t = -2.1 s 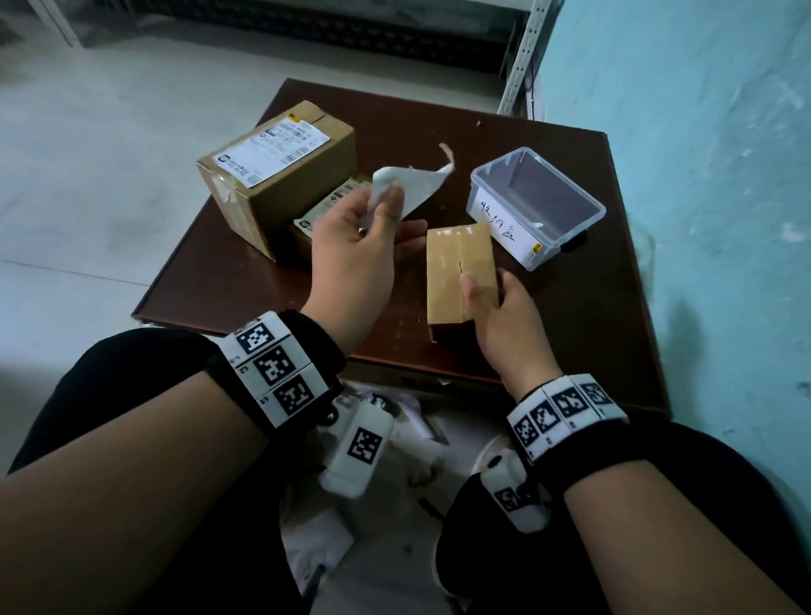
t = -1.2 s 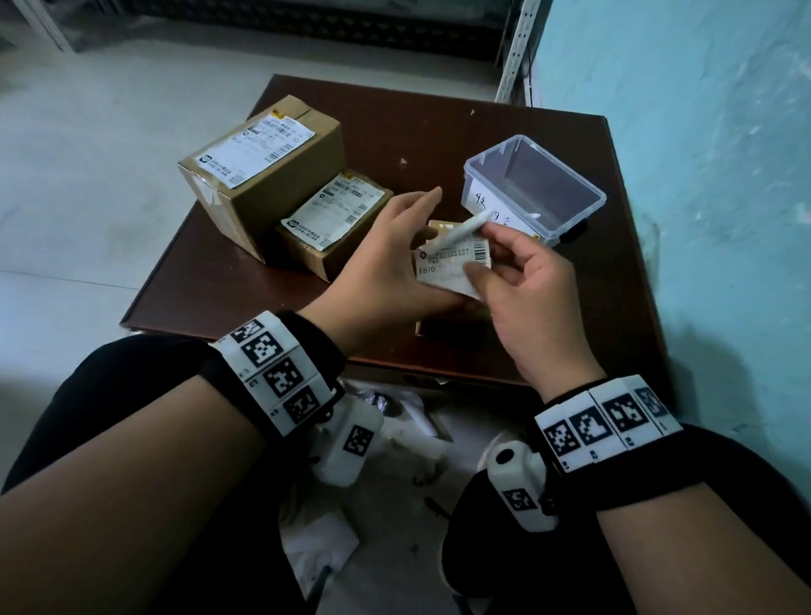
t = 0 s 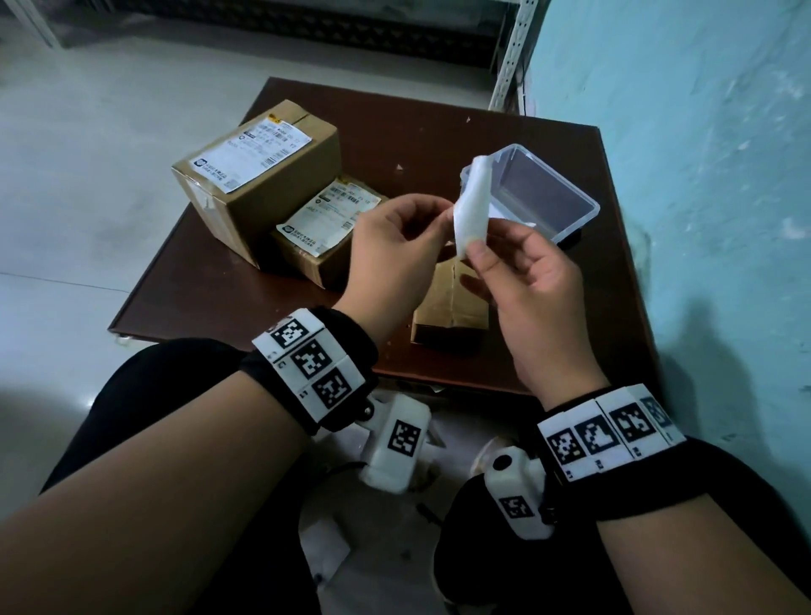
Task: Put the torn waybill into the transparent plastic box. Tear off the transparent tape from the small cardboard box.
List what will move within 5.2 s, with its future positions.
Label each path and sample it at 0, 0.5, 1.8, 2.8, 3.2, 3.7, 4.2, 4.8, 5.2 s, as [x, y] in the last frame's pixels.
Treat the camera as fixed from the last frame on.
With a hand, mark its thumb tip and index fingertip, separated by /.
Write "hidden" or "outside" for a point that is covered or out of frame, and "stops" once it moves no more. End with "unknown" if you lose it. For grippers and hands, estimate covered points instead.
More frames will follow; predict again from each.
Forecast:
torn white waybill: [473, 207] [565, 159] [506, 205] [504, 196] [503, 205] stops
small plain taped cardboard box: [451, 294] [451, 294] [451, 294] [451, 294] [451, 294] [429, 280] [411, 286] [409, 301] [401, 301]
left hand: [449, 215]/[455, 215] [449, 210]/[458, 206] [461, 246]/[465, 251] [441, 242]/[447, 245] [415, 237]/[421, 243] [437, 258]/[426, 278] [422, 220]/[414, 229] [422, 234]/[417, 241] [408, 226]/[404, 257]
right hand: [473, 245]/[484, 222] [565, 171]/[562, 173] [512, 208]/[527, 248] [507, 203]/[530, 193] [508, 200]/[526, 197] [446, 260]/[473, 253] [459, 237]/[454, 231] [439, 245]/[464, 261] [446, 253]/[446, 246]

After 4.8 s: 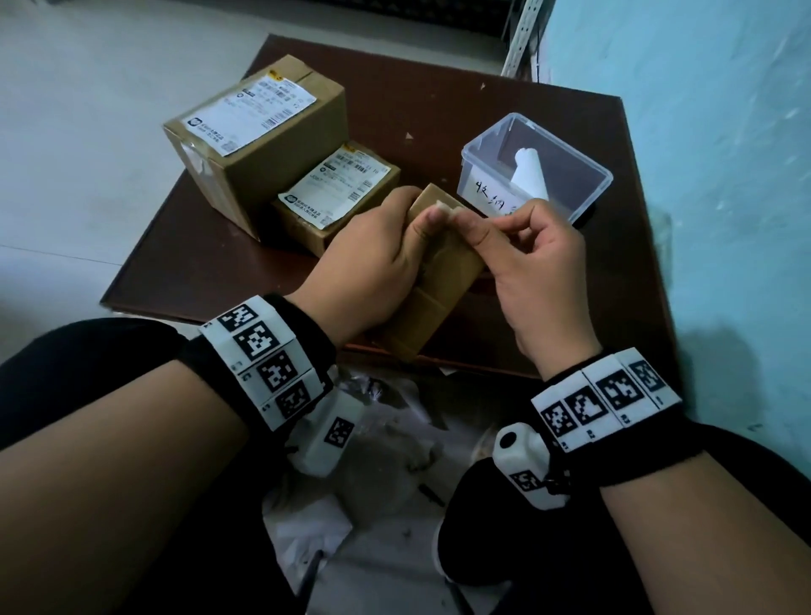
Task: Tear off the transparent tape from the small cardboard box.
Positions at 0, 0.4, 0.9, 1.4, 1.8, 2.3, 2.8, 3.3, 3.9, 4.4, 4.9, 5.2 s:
small plain taped cardboard box: [433, 273] [425, 274] [431, 274] [431, 277] [434, 280] [441, 293] [434, 290] [428, 275] [426, 268] [428, 274] [425, 280] [431, 286]
left hand: [440, 203]/[433, 212] [424, 194]/[417, 230] [430, 192]/[424, 232] [430, 194]/[424, 234] [436, 202]/[432, 234] [438, 218]/[436, 244] [435, 205]/[428, 256] [432, 200]/[436, 221] [455, 210]/[452, 202] [447, 206]/[427, 165] [445, 208]/[422, 196] [416, 197]/[420, 205]
right hand: [459, 216]/[484, 234] [465, 225]/[464, 218] [475, 226]/[475, 216] [473, 231]/[472, 219] [469, 225]/[474, 227] [455, 230]/[474, 239] [467, 239]/[466, 225] [483, 224]/[467, 198] [482, 220]/[482, 194] [477, 220]/[476, 191] [477, 218]/[474, 193] [468, 231]/[467, 197]

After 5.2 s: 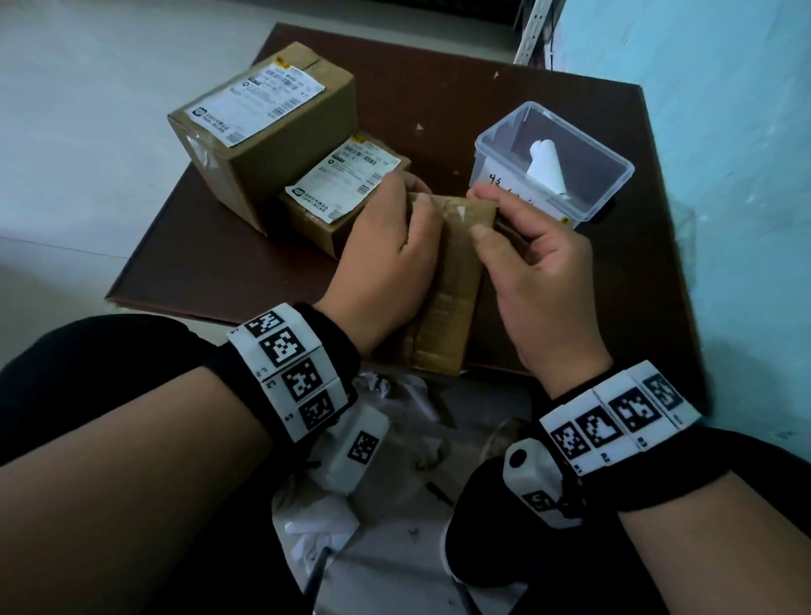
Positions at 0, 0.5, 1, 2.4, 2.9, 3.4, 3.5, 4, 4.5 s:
small plain taped cardboard box: [444, 284] [468, 292] [465, 295] [458, 300] [459, 299] [458, 297] [454, 293] [446, 300] [441, 301]
left hand: [429, 190]/[433, 199] [439, 206]/[443, 215] [435, 207]/[438, 216] [431, 209]/[436, 221] [433, 207]/[438, 218] [442, 202]/[446, 215] [441, 194]/[447, 209] [441, 201]/[448, 213] [443, 202]/[449, 214]
right hand: [484, 226]/[482, 190] [490, 225]/[490, 181] [484, 226]/[484, 184] [480, 231]/[475, 210] [483, 232]/[476, 209] [492, 226]/[486, 212] [490, 223]/[486, 209] [490, 230]/[486, 219] [488, 234]/[485, 221]

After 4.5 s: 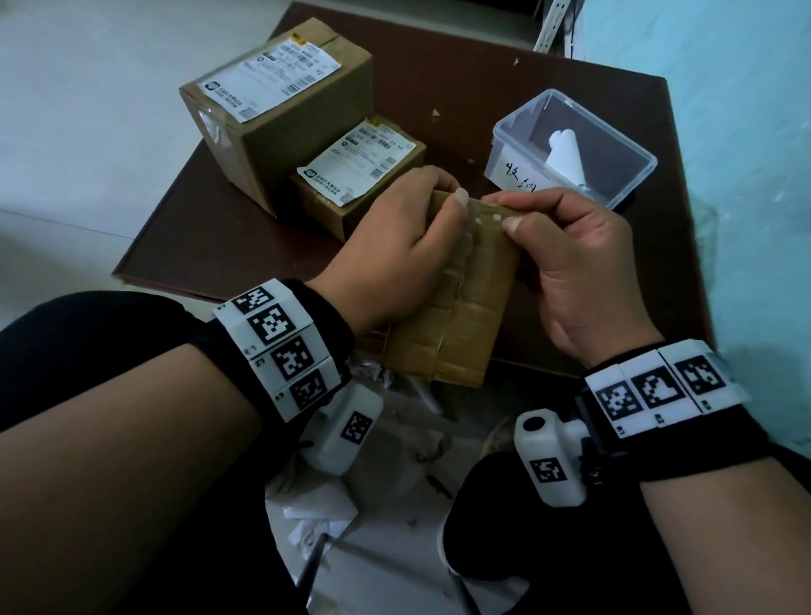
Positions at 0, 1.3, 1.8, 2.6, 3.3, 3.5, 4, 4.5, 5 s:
small plain taped cardboard box: [454, 289] [444, 296] stops
left hand: [460, 186]/[466, 199] [456, 194]/[461, 209] [473, 196]/[457, 206] [456, 217]/[458, 214] [466, 221]/[460, 208] [455, 214]/[459, 210] [453, 207]/[460, 205] [465, 212]/[461, 208] [463, 211]/[460, 210]
right hand: [506, 221]/[503, 207] [500, 225]/[492, 216] [494, 230]/[493, 217] [491, 234]/[489, 220] [489, 229]/[492, 219] [494, 228]/[490, 220] [497, 230]/[490, 220] [495, 231]/[491, 218] [488, 231]/[484, 219]

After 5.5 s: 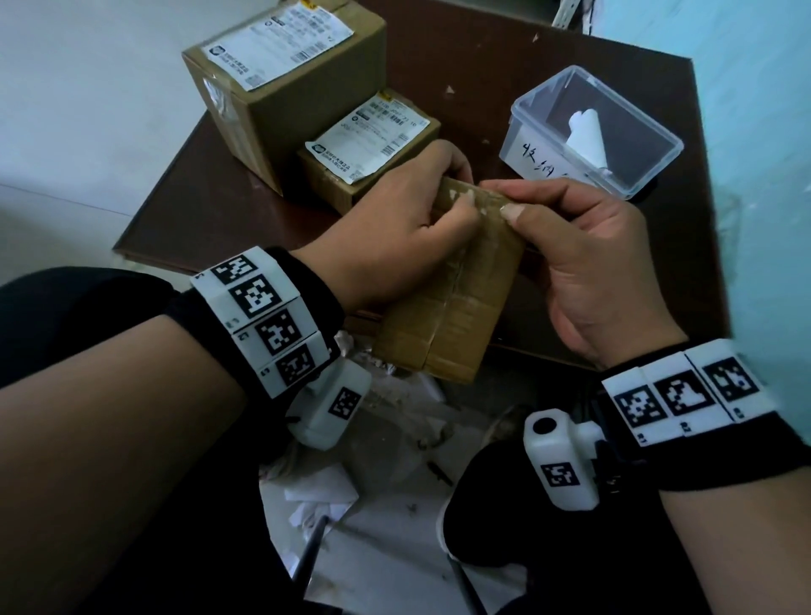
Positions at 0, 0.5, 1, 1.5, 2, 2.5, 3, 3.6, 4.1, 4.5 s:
small plain taped cardboard box: [451, 280] [450, 280] [451, 281] [452, 283] [452, 286] [452, 285] [454, 282] [455, 282] [461, 276] [472, 276]
left hand: [474, 187]/[473, 185] [473, 187]/[478, 186] [484, 196]/[477, 188] [480, 195]/[478, 190] [478, 199]/[478, 192] [476, 198]/[478, 190] [467, 188]/[474, 186] [472, 188]/[474, 187] [454, 168]/[467, 180] [449, 172]/[456, 184]
right hand: [510, 213]/[504, 197] [515, 216]/[501, 195] [516, 215]/[501, 198] [512, 212]/[501, 197] [500, 213]/[499, 197] [505, 214]/[496, 199] [516, 212]/[500, 197] [509, 211]/[497, 194] [517, 204]/[500, 179] [515, 215]/[498, 173]

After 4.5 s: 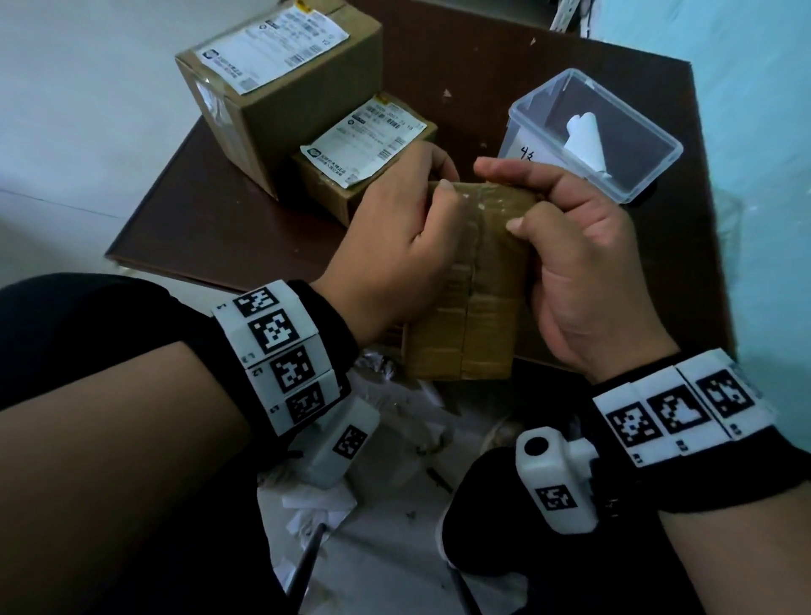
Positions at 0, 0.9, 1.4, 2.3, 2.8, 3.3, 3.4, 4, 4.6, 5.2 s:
small plain taped cardboard box: [469, 281] [478, 280] [470, 281] [490, 227] [488, 234] [489, 236] [489, 234] [490, 235] [474, 220] [488, 254]
left hand: [445, 176]/[453, 188] [453, 171]/[467, 185] [460, 173]/[464, 188] [468, 159]/[485, 127] [472, 175]/[485, 156] [473, 176]/[486, 157] [471, 174]/[486, 144] [477, 173]/[491, 152] [508, 144]/[466, 109] [478, 144]/[495, 207]
right hand: [513, 219]/[495, 177] [514, 182]/[518, 158] [513, 197]/[512, 157] [490, 197]/[538, 129] [488, 204]/[543, 130] [490, 207]/[558, 131] [493, 202]/[558, 130] [493, 204]/[557, 130] [463, 228]/[537, 130] [528, 183]/[528, 170]

